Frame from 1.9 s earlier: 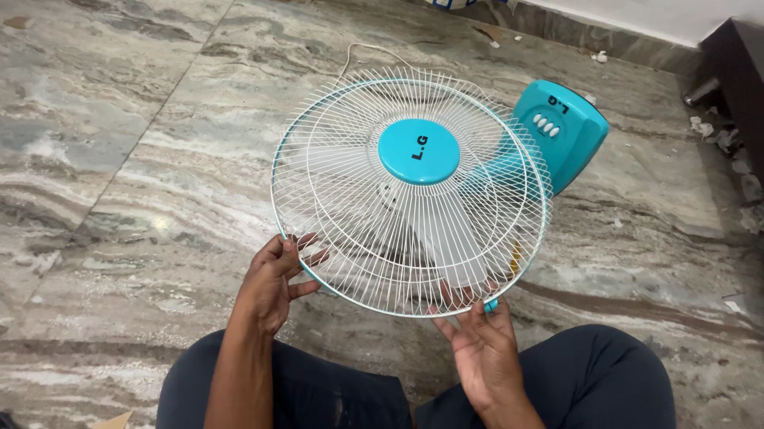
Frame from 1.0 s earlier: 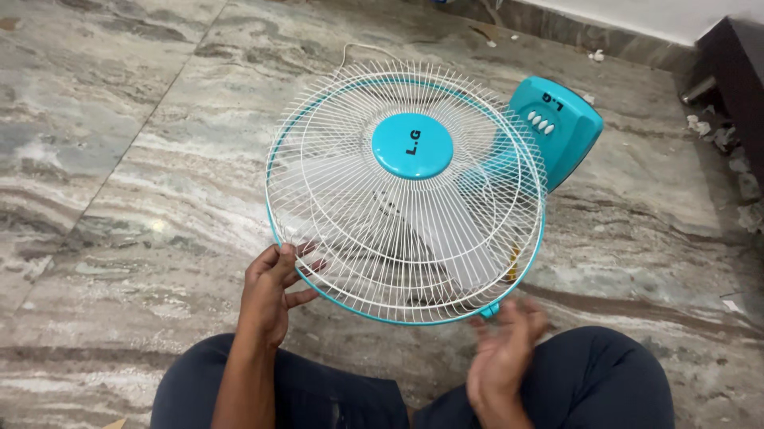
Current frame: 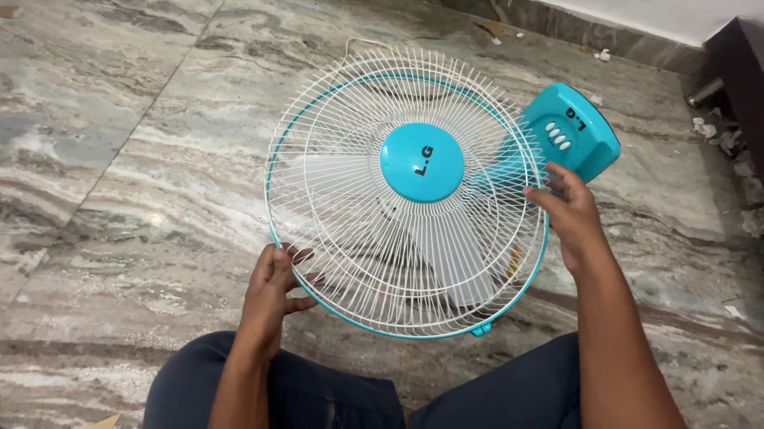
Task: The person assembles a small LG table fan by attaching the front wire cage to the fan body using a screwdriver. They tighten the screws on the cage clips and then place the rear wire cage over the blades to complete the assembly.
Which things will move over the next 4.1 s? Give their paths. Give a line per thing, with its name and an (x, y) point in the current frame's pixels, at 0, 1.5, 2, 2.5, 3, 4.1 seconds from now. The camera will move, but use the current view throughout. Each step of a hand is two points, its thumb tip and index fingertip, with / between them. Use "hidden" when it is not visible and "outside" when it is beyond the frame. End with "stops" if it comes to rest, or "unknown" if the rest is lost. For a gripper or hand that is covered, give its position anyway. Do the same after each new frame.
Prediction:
white wire front cage with turquoise LG cap: (420, 169) (424, 180) (425, 190) (425, 192) (426, 196) (414, 178)
left hand: (283, 248)/(303, 250) (296, 269)/(282, 251) (313, 272)/(291, 267) (319, 285)/(266, 254) (287, 266)/(271, 251) (273, 197)/(275, 193)
right hand: (527, 189)/(549, 164) (516, 166)/(536, 141) (518, 171)/(535, 150) (522, 157)/(538, 146) (507, 146)/(528, 131) (510, 128)/(520, 133)

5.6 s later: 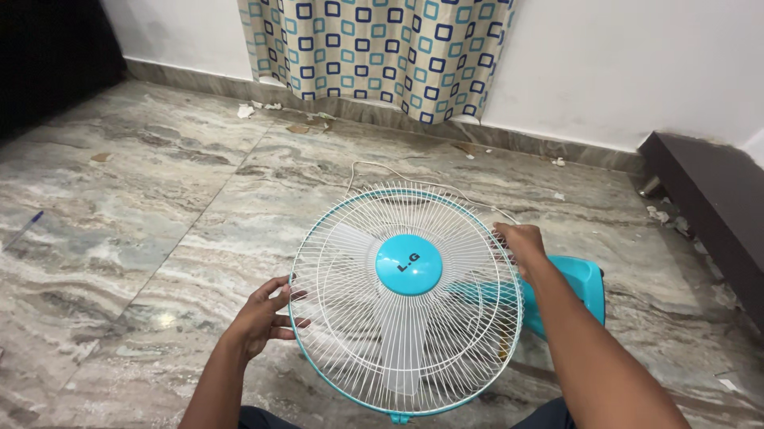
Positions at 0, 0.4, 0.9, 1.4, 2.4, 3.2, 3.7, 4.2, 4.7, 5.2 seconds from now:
white wire front cage with turquoise LG cap: (408, 271) (411, 274) (413, 275) (416, 285) (414, 287) (409, 302) (417, 322) (427, 333) stops
left hand: (289, 286)/(296, 281) (290, 289)/(298, 284) (291, 286)/(298, 283) (293, 297)/(300, 289) (293, 305)/(290, 282) (329, 198)/(333, 204) (333, 228)/(336, 229) (334, 243)/(340, 245) stops
right hand: (495, 224)/(493, 236) (485, 221)/(493, 240) (486, 221)/(490, 234) (491, 227)/(491, 242) (491, 224)/(491, 238) (493, 230)/(490, 243) (496, 237)/(489, 246) (499, 240)/(491, 245) (497, 240)/(487, 243) (492, 235)/(480, 231)

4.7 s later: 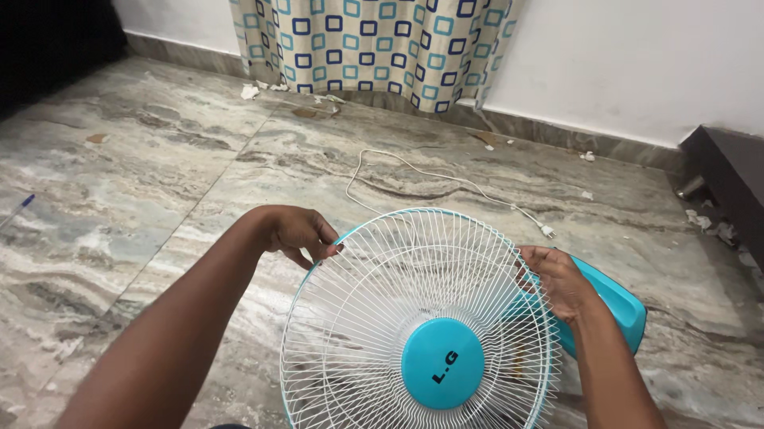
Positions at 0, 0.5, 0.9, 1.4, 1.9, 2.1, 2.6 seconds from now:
left hand: (334, 259)/(332, 258) (333, 257)/(336, 256) (332, 254)/(336, 255) (331, 262)/(339, 258) (336, 251)/(335, 254) (335, 244)/(338, 250) (340, 231)/(346, 243)
right hand: (525, 254)/(512, 255) (519, 249)/(504, 241) (514, 241)/(496, 231) (511, 243)/(497, 233) (510, 242)/(500, 235) (512, 243)/(501, 238) (495, 246)/(502, 234)

